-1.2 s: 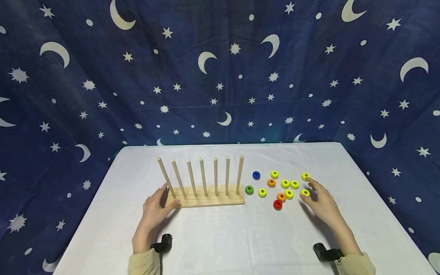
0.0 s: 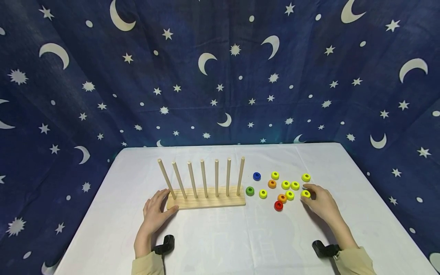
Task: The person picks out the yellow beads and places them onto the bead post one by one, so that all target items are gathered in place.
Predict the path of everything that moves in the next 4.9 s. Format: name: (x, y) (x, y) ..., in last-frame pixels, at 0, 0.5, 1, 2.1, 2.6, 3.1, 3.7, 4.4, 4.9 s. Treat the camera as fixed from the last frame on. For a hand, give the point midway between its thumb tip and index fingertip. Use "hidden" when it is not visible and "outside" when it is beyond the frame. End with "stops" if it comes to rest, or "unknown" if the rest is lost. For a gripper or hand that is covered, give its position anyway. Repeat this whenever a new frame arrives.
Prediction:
yellow bead: (306, 195) (306, 195) (306, 195) (306, 189) (301, 183) (292, 176) (276, 168) (260, 160) (251, 156)
right hand: (306, 193) (307, 196) (308, 197) (307, 190) (302, 183) (293, 175) (277, 169) (261, 161) (250, 156)

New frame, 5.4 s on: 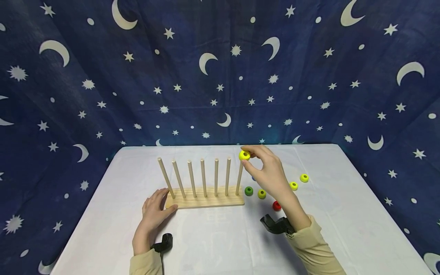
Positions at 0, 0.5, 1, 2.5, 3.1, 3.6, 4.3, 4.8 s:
yellow bead: (245, 155) (244, 157) (242, 159) (237, 194) stops
right hand: (243, 155) (242, 156) (241, 158) (246, 170) (254, 181) (259, 188) (261, 192) (261, 193)

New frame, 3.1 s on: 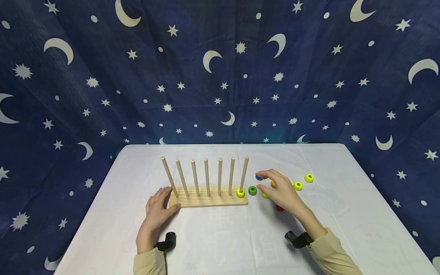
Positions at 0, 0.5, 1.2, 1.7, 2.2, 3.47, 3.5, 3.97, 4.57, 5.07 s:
yellow bead: (264, 195) (264, 195) (266, 193) (266, 193) (266, 193) (267, 190) (267, 189) (267, 185) (267, 180) (266, 175)
right hand: (258, 181) (263, 188) (265, 192) (265, 193) (265, 193) (267, 190) (267, 190) (267, 186) (267, 181) (266, 175)

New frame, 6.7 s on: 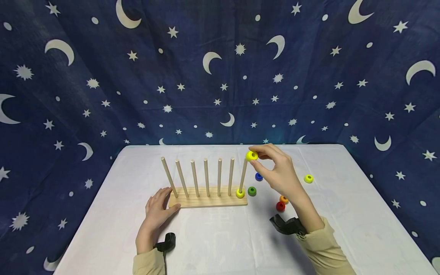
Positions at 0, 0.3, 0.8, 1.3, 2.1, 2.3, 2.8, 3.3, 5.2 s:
yellow bead: (252, 156) (250, 156) (248, 156) (246, 158) (246, 160) (240, 190) stops
right hand: (252, 156) (249, 156) (247, 157) (246, 157) (247, 159) (247, 160) (251, 163) (259, 169) (296, 191)

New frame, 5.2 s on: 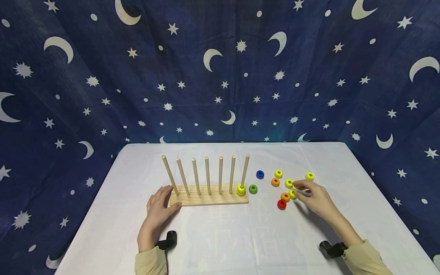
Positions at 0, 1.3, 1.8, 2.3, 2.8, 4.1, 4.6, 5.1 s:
yellow bead: (293, 194) (293, 194) (293, 194) (294, 193) (295, 191) (286, 180) (278, 173) (270, 167)
right hand: (297, 189) (295, 194) (295, 194) (295, 194) (297, 192) (289, 181) (280, 175) (272, 168)

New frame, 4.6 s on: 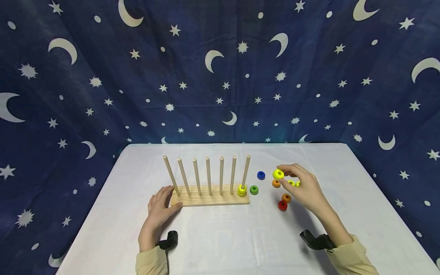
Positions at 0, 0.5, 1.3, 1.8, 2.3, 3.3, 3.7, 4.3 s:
yellow bead: (278, 174) (271, 167) (260, 157) (253, 153) (250, 154) (249, 158) (248, 159) (243, 185)
right hand: (281, 175) (273, 168) (263, 158) (255, 155) (251, 155) (250, 159) stops

